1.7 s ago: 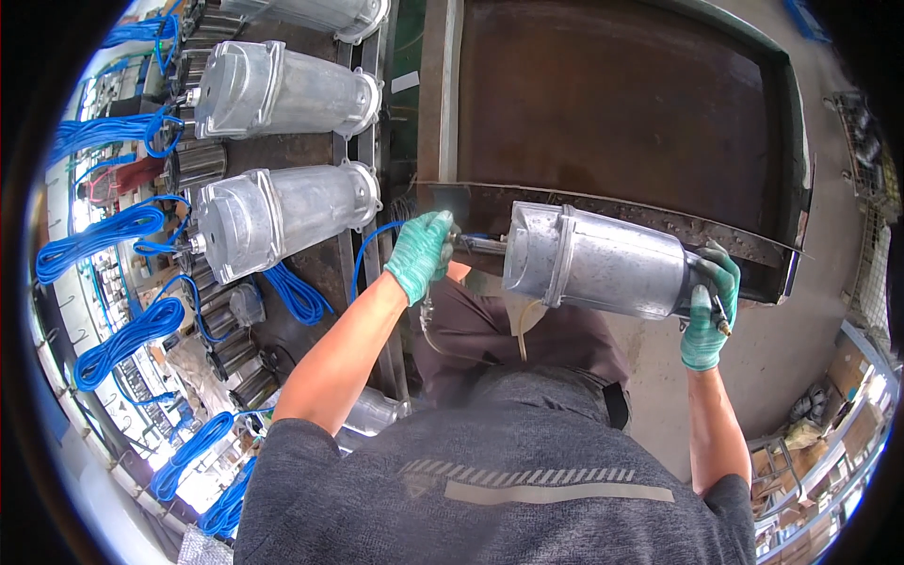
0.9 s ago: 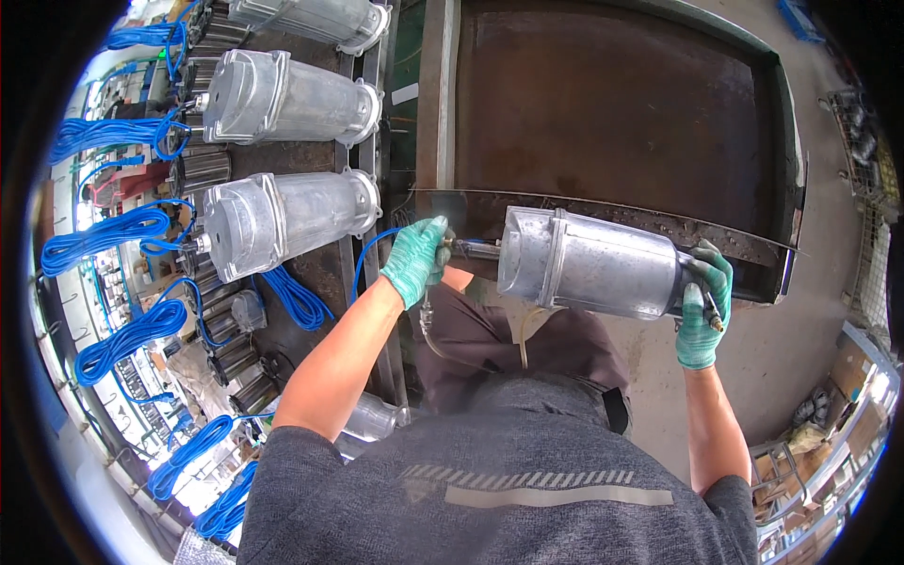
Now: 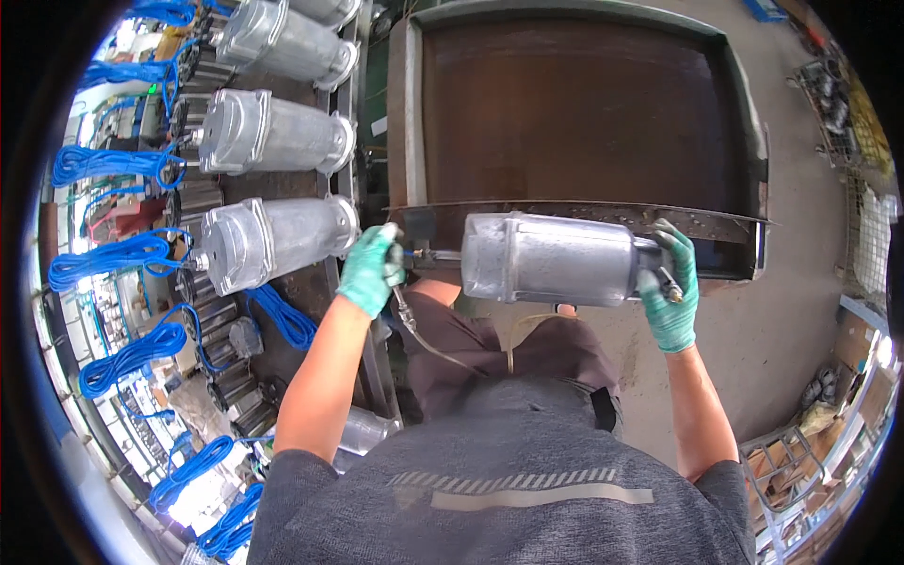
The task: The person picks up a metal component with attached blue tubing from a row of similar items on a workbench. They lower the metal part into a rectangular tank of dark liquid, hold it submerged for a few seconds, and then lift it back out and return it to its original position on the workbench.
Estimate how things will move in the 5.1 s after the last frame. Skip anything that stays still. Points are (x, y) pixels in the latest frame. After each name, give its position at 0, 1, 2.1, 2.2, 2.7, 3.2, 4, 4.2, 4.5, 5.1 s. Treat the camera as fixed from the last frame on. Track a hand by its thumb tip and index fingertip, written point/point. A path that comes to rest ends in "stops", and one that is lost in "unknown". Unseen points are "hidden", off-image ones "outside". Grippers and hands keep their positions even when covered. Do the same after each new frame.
silver cylindrical pump housing: (551, 260) (528, 247) (561, 242) (561, 242) (564, 245) (620, 203) (586, 142) (584, 140) (572, 143) (570, 140)
metal air nozzle with clear hose: (404, 309) (687, 354) (760, 258) (747, 288) (747, 288) (747, 288) (747, 288) (747, 288) hidden hidden
small metal clamp fixture: (431, 256) (435, 262) (435, 262) (435, 262) (436, 260) (429, 229) (481, 147) stops
metal sleeve with brass valve: (668, 284) hidden (669, 252) (669, 252) hidden hidden hidden hidden hidden hidden
left hand: (388, 226)/(395, 235) (689, 311)/(696, 296) (336, 266)/(322, 251) (362, 260)/(356, 239) (377, 282)/(368, 291) (365, 228)/(395, 234) (449, 148)/(445, 159) (451, 146)/(445, 161) (453, 152)/(444, 164) (449, 154)/(440, 167)
right hand: (644, 278)/(657, 235) (684, 385)/(693, 363) (756, 267)/(767, 265) (744, 255)/(749, 245) (660, 264)/(669, 254) (756, 190)/(752, 200) (646, 122)/(659, 116) (645, 134)/(658, 116) (648, 147)/(650, 133) (652, 146)/(654, 138)

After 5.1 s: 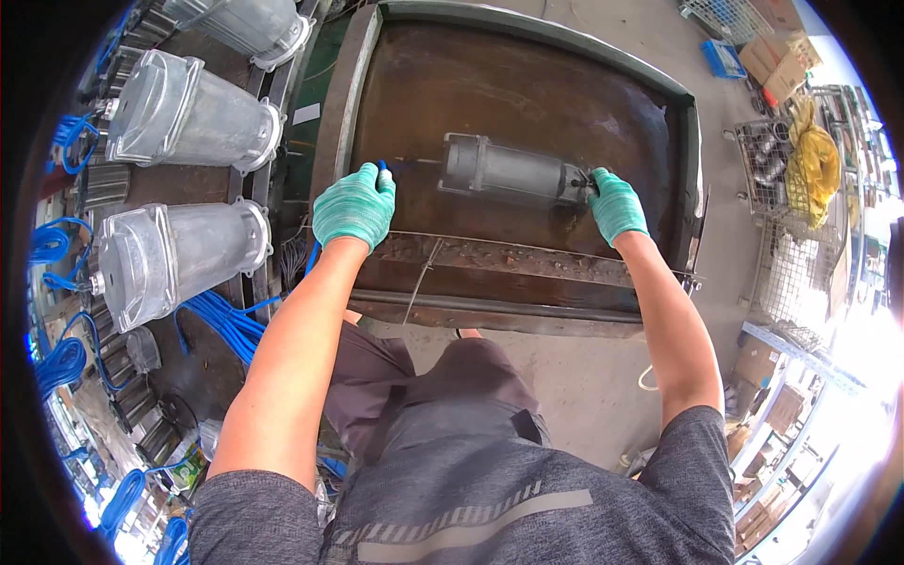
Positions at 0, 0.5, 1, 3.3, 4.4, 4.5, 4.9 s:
small metal clamp fixture: (424, 162) (423, 162) (423, 160) hidden (415, 161) (415, 162) (403, 161)
right hand: (592, 190)/(596, 183) (612, 201)/(618, 188) (667, 214)/(664, 221) (661, 216)/(660, 229) stops

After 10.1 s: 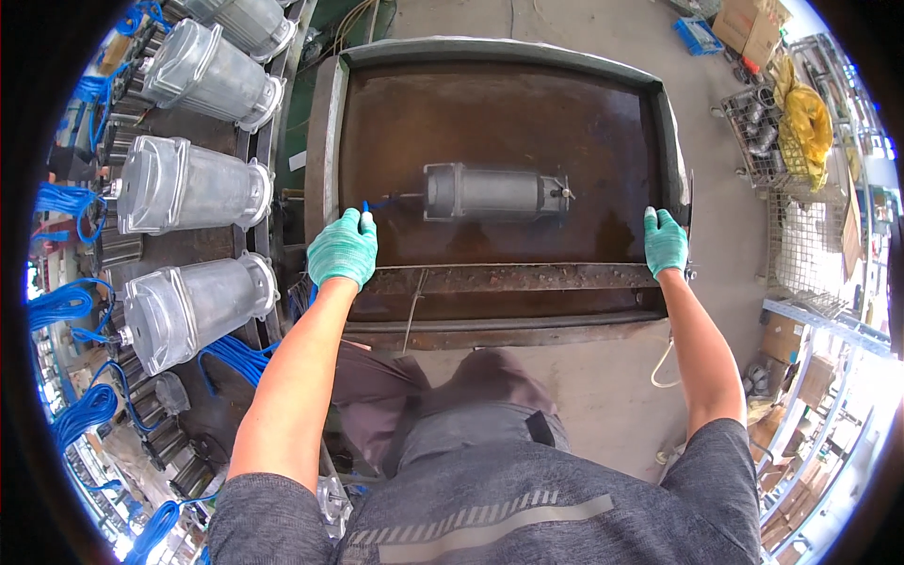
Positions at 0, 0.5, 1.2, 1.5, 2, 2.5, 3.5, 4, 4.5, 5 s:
silver cylindrical pump housing: (489, 192) (485, 192) (484, 191) (484, 192) (496, 194) (508, 199) (566, 302) (464, 365) (476, 342) (482, 311)
small metal clamp fixture: (407, 195) (410, 196) (411, 193) (414, 194) (419, 199) (418, 211) (414, 261) (356, 327) (367, 319) (372, 306)
left hand: (366, 215)/(354, 227) (370, 211)/(360, 223) (371, 212)/(363, 223) (370, 210)/(364, 221) (370, 208)/(364, 219) (371, 204)/(365, 217) (263, 233)/(279, 243) (205, 334)/(223, 336) (266, 386)/(275, 382) (327, 351)/(322, 340)
right hand: (650, 209)/(654, 219) (570, 191)/(591, 193) (565, 188)/(584, 197) (567, 182)/(585, 188) (574, 183)/(593, 174) (573, 167)/(586, 171) (761, 216)/(756, 226) (607, 308)/(605, 303) (595, 307)/(592, 302) (592, 300)/(587, 296)

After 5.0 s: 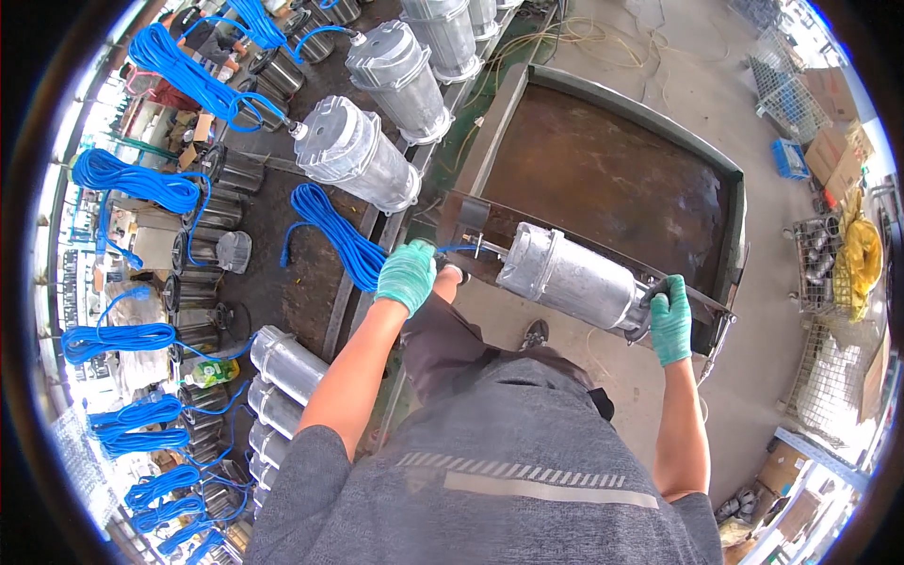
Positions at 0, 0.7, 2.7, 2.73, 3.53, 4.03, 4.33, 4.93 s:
small metal clamp fixture: (487, 246) (486, 248) (487, 254) (487, 254) (469, 244) (462, 205) stops
left hand: (431, 265)/(429, 256) (480, 241)/(479, 242) (481, 240)/(480, 244) (479, 242)/(479, 245) (456, 226)/(452, 245) (454, 216)/(450, 234) (517, 276)/(502, 242) (519, 274)/(509, 244)

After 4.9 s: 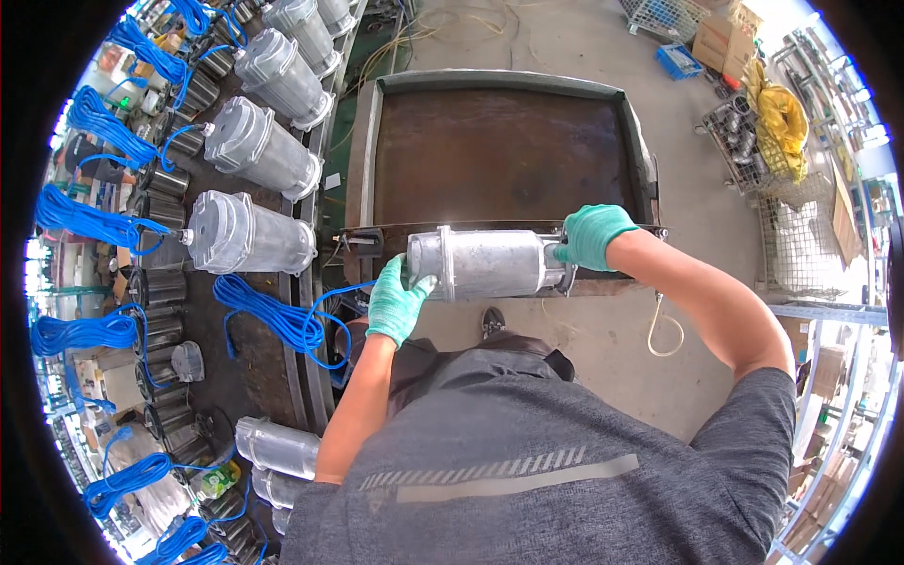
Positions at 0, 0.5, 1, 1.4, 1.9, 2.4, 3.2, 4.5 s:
coiled blue cable: (270, 312) (270, 312) (270, 312) (270, 312) (270, 312) (270, 312) (270, 312) (205, 376)
metal sleeve with brass valve: (557, 239) (560, 237) (560, 235) (558, 233) (559, 238) (560, 244) (676, 235) hidden
right hand: (559, 252)/(575, 236) (574, 256)/(589, 240) (585, 235)/(568, 228) (569, 240)/(579, 225) (572, 245)/(577, 221) (570, 240)/(565, 232) (682, 245)/(684, 251) (568, 240)/(559, 241)

